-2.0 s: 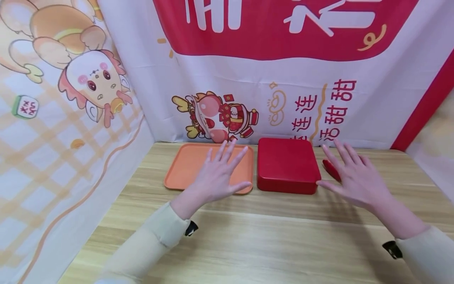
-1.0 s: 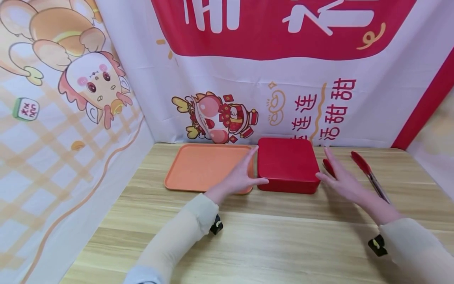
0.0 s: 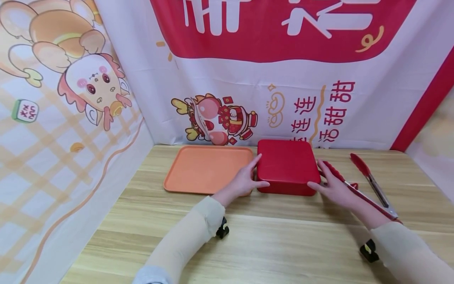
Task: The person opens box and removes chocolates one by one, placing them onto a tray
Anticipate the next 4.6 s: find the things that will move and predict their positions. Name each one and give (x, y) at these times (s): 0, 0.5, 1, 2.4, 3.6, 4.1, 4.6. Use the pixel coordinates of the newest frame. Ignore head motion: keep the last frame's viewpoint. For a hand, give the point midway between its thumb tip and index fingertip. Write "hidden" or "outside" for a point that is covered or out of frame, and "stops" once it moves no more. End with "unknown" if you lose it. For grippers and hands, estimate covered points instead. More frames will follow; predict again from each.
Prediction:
right hand: (309, 170) (307, 171) (306, 170) (306, 170) (304, 162) (306, 159) (307, 158)

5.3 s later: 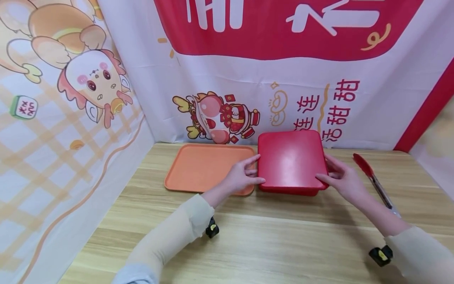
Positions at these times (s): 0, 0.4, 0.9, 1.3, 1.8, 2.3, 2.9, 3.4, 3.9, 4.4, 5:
red square box lid: (292, 160) (293, 174) (296, 194) (298, 214) (297, 226) (296, 227) (297, 228) stops
left hand: (260, 165) (258, 173) (258, 191) (258, 206) (257, 218) (260, 216) (263, 215) (263, 215) (263, 215) (263, 215) (261, 208)
right hand: (315, 162) (319, 172) (323, 191) (326, 207) (324, 218) (322, 219) (321, 221) (321, 222) (320, 222) (320, 224) (322, 216)

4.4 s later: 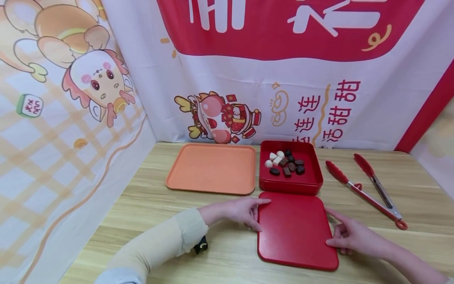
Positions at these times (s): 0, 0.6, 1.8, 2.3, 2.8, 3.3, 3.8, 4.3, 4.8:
red and steel tongs: (367, 188) (367, 188) (367, 188) (367, 188) (364, 187) (365, 186) (365, 185) (369, 170) (363, 160)
left hand: (264, 215) (261, 207) (260, 167) stops
right hand: (321, 223) (323, 216) (350, 177) (361, 176) (364, 184) (361, 192) (366, 185) (370, 175) (363, 165)

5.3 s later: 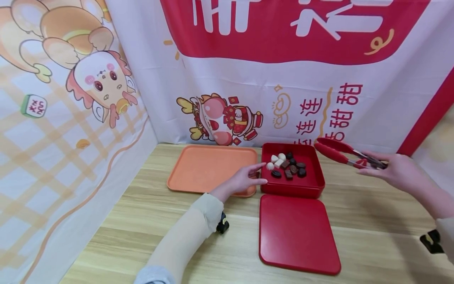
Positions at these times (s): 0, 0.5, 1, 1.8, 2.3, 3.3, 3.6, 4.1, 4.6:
red and steel tongs: (358, 159) (339, 156) (325, 160) (312, 168) (310, 170) (315, 159) (314, 156) (300, 152) (283, 151)
dark oval chocolate: (276, 174) (276, 174) (276, 174) (276, 174) (276, 173) (279, 162) (278, 158) (264, 154) (247, 154)
right hand: (355, 161) (336, 160) (322, 160) (308, 169) (306, 171) (313, 161) (312, 157) (297, 155) (279, 152)

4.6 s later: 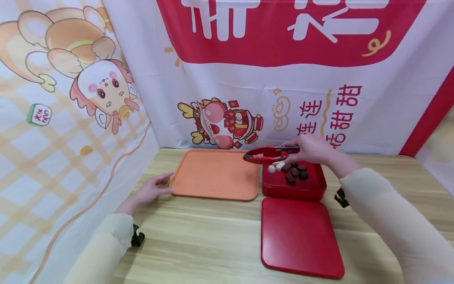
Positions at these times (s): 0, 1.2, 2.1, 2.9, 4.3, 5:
red and steel tongs: (282, 153) (240, 160) (227, 157) (224, 157) (228, 154) (249, 152)
dark oval chocolate: (248, 157) (214, 165) (202, 160) stops
right hand: (279, 155) (238, 160) (228, 157) (223, 158) (227, 154) (249, 152)

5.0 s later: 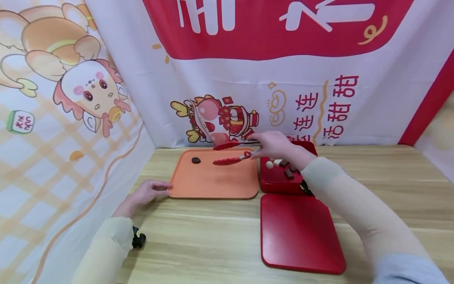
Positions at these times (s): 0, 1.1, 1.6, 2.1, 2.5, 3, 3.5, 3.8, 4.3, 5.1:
red and steel tongs: (245, 150) (309, 153) (306, 160) (301, 159) (302, 163) (303, 166) (304, 166) (307, 163) (309, 152) (275, 149)
round white chocolate: hidden (269, 165) (269, 165) (269, 165) (270, 170) (271, 171) (271, 171) (273, 167) (271, 156) (240, 154)
right hand: (245, 149) (307, 153) (303, 161) (299, 161) (301, 165) (302, 166) (303, 167) (306, 164) (307, 154) (274, 150)

